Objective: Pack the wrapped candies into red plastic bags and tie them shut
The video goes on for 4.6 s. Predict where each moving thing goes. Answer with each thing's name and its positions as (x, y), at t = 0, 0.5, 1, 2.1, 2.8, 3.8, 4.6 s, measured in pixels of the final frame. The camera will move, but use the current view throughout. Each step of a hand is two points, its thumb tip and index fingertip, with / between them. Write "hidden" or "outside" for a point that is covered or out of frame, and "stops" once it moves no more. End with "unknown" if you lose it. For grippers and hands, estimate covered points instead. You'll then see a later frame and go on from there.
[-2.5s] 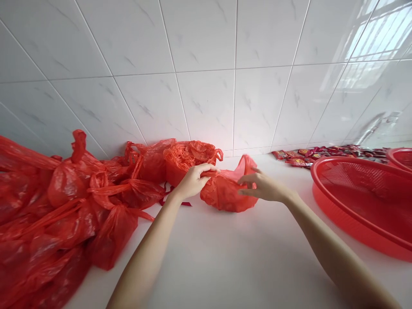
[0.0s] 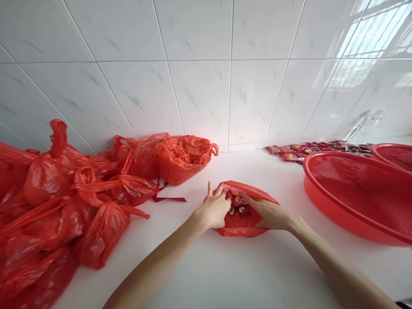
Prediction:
red and white wrapped candy: hidden hidden hidden (240, 203) (242, 202) (247, 197) (248, 195)
left hand: (219, 219)/(228, 211) (225, 208)/(228, 202) (224, 208)/(226, 207) (242, 206)/(240, 209) (238, 205)/(248, 198) (246, 200)/(247, 199) (247, 203)/(249, 191)
right hand: (256, 222)/(236, 194) (239, 214)/(233, 204) (248, 217)/(241, 212) (250, 208)/(237, 192) (244, 200)/(242, 196) (247, 199)/(245, 197) (248, 195)/(246, 204)

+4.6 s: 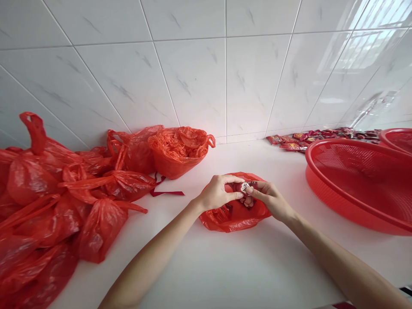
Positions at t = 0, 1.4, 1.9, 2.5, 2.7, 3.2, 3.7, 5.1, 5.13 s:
red and white wrapped candy: (246, 188) (249, 190) (250, 188) (248, 190) (249, 190) (244, 204) (245, 204) hidden hidden
left hand: (245, 196)/(247, 183) (248, 189)/(247, 189) (246, 183)/(246, 186) (245, 184)/(244, 190) (244, 184)/(245, 188) (220, 209)/(223, 204) (223, 213)/(228, 194) (239, 195)/(241, 196) (239, 195)/(241, 196)
right hand: (246, 188)/(244, 197) (248, 188)/(247, 192) (249, 188)/(247, 187) (248, 189)/(245, 187) (247, 188)/(246, 187) (243, 204)/(240, 202) (243, 209)/(237, 201) (244, 187)/(252, 201) (244, 188)/(251, 201)

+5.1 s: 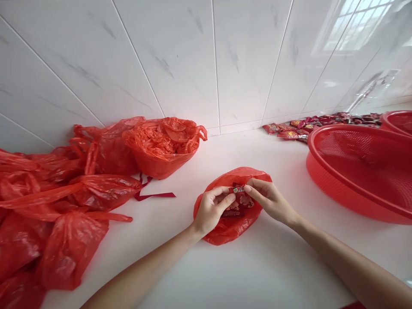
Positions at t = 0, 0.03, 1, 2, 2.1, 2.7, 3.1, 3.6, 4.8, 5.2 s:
left hand: (238, 195)/(240, 195) (238, 195)/(240, 195) (239, 200)/(238, 191) (237, 199)/(237, 187) stops
right hand: (244, 187)/(252, 200) (243, 187)/(252, 200) (243, 188)/(249, 204) (238, 199)/(241, 204) (237, 199)/(241, 204) (238, 199)/(241, 204) (236, 200)/(243, 205) (240, 197)/(240, 194) stops

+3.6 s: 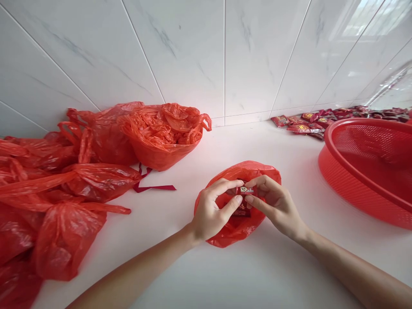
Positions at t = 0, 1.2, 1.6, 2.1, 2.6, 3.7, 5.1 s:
left hand: (241, 196)/(244, 184) (241, 193)/(242, 185) (242, 193)/(242, 184) (241, 192)/(245, 188) (236, 187)/(239, 192) (235, 191)/(241, 193) (238, 190)/(241, 195)
right hand: (247, 195)/(246, 191) (248, 193)/(249, 191) (248, 193)/(250, 192) (248, 193)/(248, 192) (251, 192)/(250, 182) (253, 189)/(251, 186) (253, 190)/(252, 193)

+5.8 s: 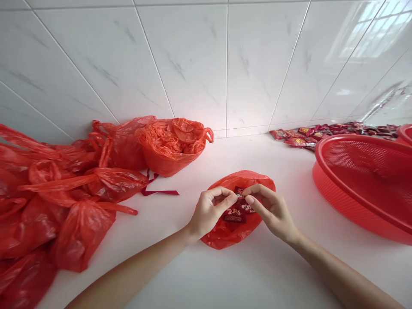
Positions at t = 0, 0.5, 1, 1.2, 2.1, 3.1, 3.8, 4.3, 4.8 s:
red plastic bag with candies: (234, 210) (237, 210) (230, 213) (229, 214) (229, 203) (232, 212) (232, 213) (246, 219) (258, 240)
left hand: (238, 196)/(238, 202) (224, 214)/(229, 199) (211, 252)/(215, 234) (210, 254)/(214, 237) (251, 179)/(243, 183) (215, 206)/(207, 214) (197, 162)/(184, 170) (182, 115)/(176, 139) (81, 217)/(144, 153)
right hand: (246, 197)/(244, 200) (254, 190)/(247, 192) (254, 184)/(257, 163) (256, 184)/(255, 171) (267, 181)/(260, 187) (252, 192)/(242, 187) (255, 197)/(252, 201) (296, 159)/(268, 160) (282, 118)/(254, 134)

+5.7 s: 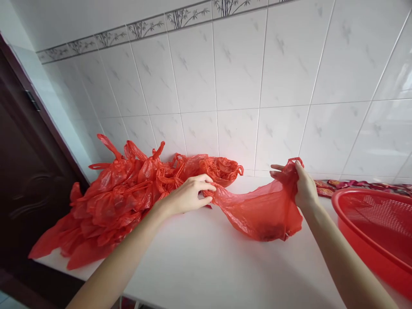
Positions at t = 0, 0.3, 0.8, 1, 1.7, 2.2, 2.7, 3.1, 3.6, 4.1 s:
red plastic bag with candies: (264, 212) (263, 209) (248, 212) (249, 215) (261, 212) (271, 216) (259, 206) (261, 214) (258, 212) (257, 211)
left hand: (213, 199)/(217, 199) (213, 187)/(206, 188) (245, 156)/(236, 165) (245, 179)/(228, 182) (265, 150)/(262, 163) (279, 164)/(265, 172) (257, 143)/(252, 149) (239, 174)/(239, 165) (220, 165)/(224, 172) (225, 185)/(213, 184)
right hand: (292, 157)/(280, 166) (294, 156)/(283, 165) (272, 161)/(265, 177) (270, 162)/(263, 178) (271, 161)/(270, 180) (260, 171)/(271, 185) (277, 164)/(274, 175) (263, 167)/(264, 180) (259, 171)/(264, 183) (259, 170)/(264, 182)

